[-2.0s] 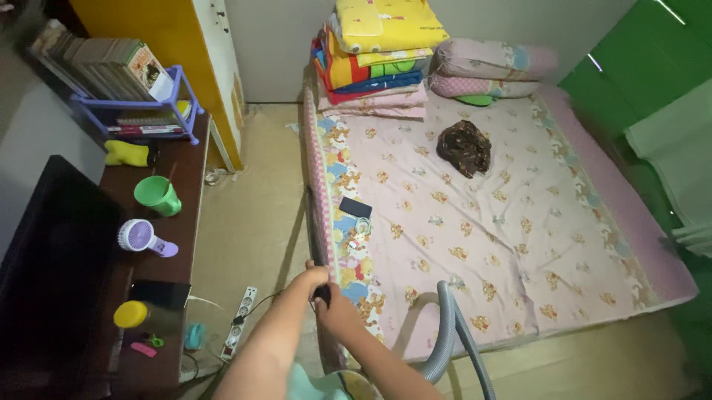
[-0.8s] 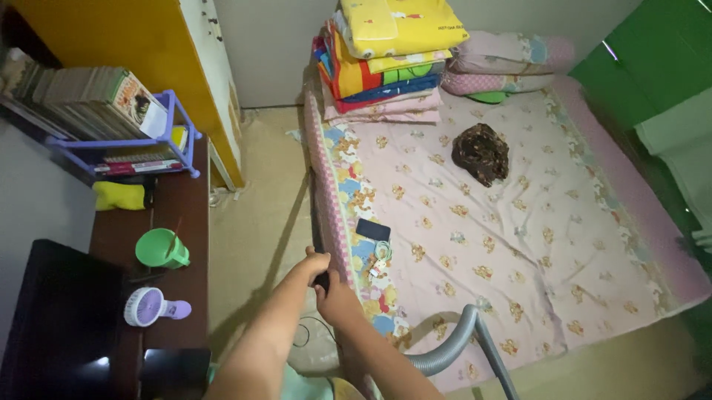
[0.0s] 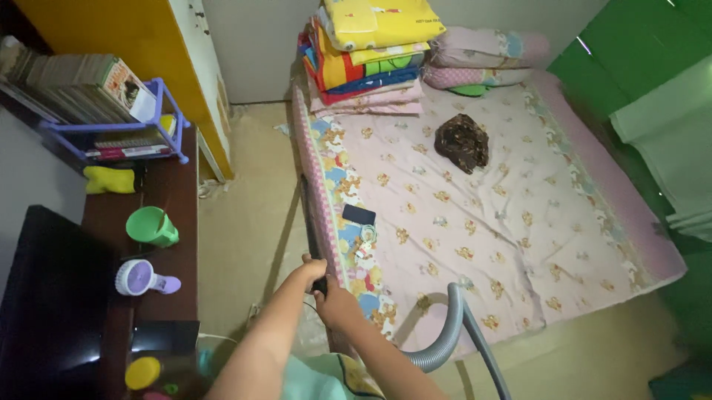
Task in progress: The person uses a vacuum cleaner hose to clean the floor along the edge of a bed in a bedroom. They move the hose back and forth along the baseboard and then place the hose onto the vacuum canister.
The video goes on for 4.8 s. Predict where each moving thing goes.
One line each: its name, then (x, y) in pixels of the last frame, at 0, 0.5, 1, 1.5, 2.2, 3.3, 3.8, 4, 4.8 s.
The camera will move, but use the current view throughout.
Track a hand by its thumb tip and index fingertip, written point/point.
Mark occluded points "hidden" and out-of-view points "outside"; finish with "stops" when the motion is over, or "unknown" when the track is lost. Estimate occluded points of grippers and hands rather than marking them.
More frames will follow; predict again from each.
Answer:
grey vacuum hose with black wand: (319, 284) (336, 327) (341, 361) (330, 339) (304, 293) (324, 360) (336, 399) outside (314, 357)
left hand: (327, 260)/(313, 262) (344, 298)/(329, 299) (348, 327)/(331, 326) (332, 305)/(320, 301) (306, 265)/(296, 259) (324, 324)/(315, 323) (336, 357)/(326, 354) (338, 370)/(321, 361) (316, 321)/(302, 306)
right hand: (317, 292)/(328, 279) (335, 340)/(345, 323) (338, 383)/(349, 359) (332, 361)/(338, 335) (299, 303)/(310, 286) (323, 382)/(333, 374) outside outside (308, 386)/(320, 361)

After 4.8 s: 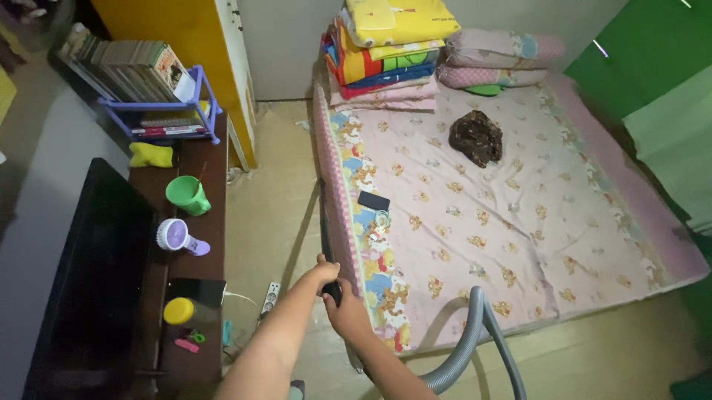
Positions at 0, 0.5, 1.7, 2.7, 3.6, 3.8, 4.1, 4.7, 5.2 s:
grey vacuum hose with black wand: (332, 290) (322, 282) (352, 367) (347, 326) (321, 301) (323, 306) (331, 321) (354, 365) (377, 381)
left hand: (333, 266)/(321, 256) (325, 260)/(314, 252) (354, 335)/(343, 331) (352, 297)/(334, 290) (326, 276)/(324, 276) (338, 284)/(325, 284) (341, 299)/(328, 291) (365, 339)/(351, 324) (380, 346)/(367, 336)
right hand: (328, 298)/(338, 282) (319, 285)/(329, 275) (350, 388)/(361, 373) (343, 346)/(355, 326) (317, 321)/(330, 298) (322, 326)/(333, 306) (330, 349)/(338, 327) outside/(365, 376) outside

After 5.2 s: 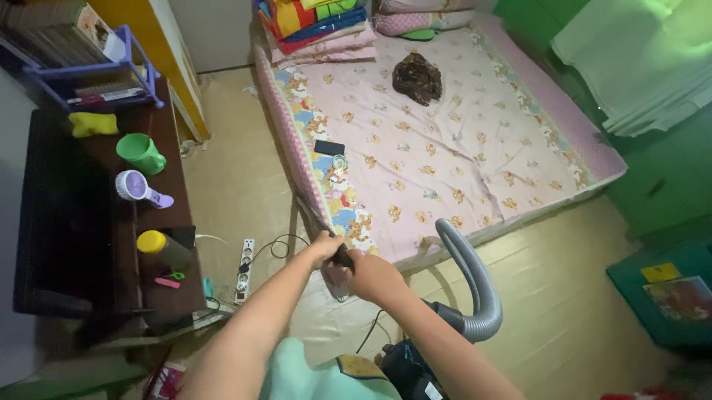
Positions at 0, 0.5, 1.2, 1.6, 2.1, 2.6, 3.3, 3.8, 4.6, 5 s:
grey vacuum hose with black wand: (342, 257) (326, 252) (302, 234) (307, 243) (321, 276) (344, 315) (344, 330) (318, 293) (320, 300) (332, 331)
left hand: (344, 239)/(333, 239) (327, 230)/(315, 225) (310, 219)/(300, 215) (313, 226)/(306, 225) (325, 254)/(316, 250) (343, 288)/(333, 281) (345, 300)/(334, 293) (324, 269)/(313, 262) (325, 274)/(314, 266) (335, 301)/(324, 292)
right hand: (348, 271)/(352, 257) (327, 263)/(332, 248) (298, 243)/(305, 228) (304, 253)/(311, 239) (321, 290)/(326, 274) (348, 340)/(353, 320) (349, 361)/(353, 338) (317, 315)/(324, 295) (318, 320)/(326, 300) (333, 359)/(339, 336)

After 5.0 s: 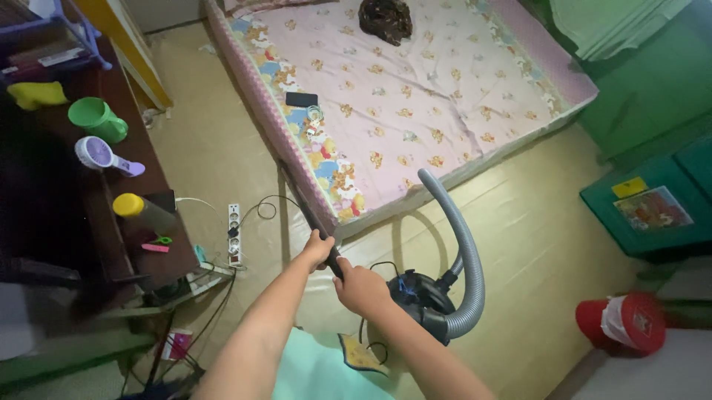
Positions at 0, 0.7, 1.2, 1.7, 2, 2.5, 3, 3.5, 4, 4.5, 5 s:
grey vacuum hose with black wand: (334, 262) (360, 296) (344, 283) (330, 260) (333, 264) (352, 286) (394, 272) (428, 263) (429, 244) (426, 254) (415, 267)
left hand: (333, 238)/(320, 233) (355, 270)/(343, 263) (346, 259)/(331, 251) (329, 235)/(317, 229) (333, 242)/(321, 237) (346, 261)/(336, 255) (369, 253)/(361, 242) (404, 247)/(392, 234) (403, 232)/(413, 223) (416, 248)/(423, 246) (407, 258)/(414, 256)
right hand: (339, 280)/(342, 262) (371, 325)/(371, 305) (350, 308)/(352, 288) (332, 277)/(335, 259) (336, 287)/(339, 268) (358, 314)/(358, 292) (429, 316)/(428, 289) (470, 301)/(469, 277) (468, 295)/(474, 274) (439, 288)/(446, 283) (421, 296)/(433, 293)

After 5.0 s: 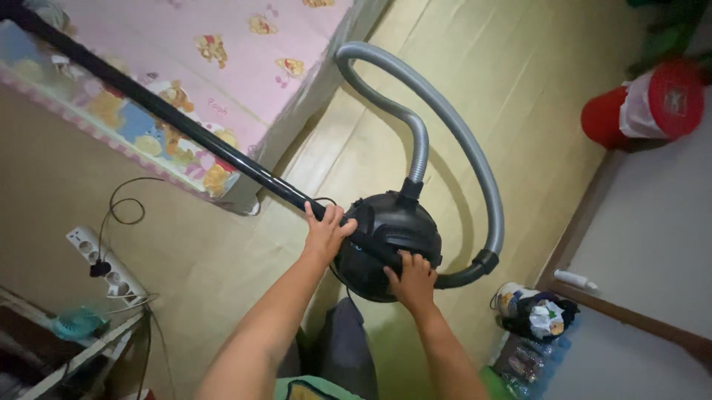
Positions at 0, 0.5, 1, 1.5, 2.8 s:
grey vacuum hose with black wand: (358, 236) (355, 233) (350, 235) (348, 232) (273, 218)
left hand: (340, 229)/(349, 222) (331, 225)/(339, 219) (327, 232)/(330, 221) (329, 234)/(332, 216) (231, 296)/(225, 266)
right hand: (384, 270)/(402, 254) (378, 254)/(398, 242) (373, 264)/(391, 239) (370, 262)/(387, 232) (292, 279)/(294, 240)

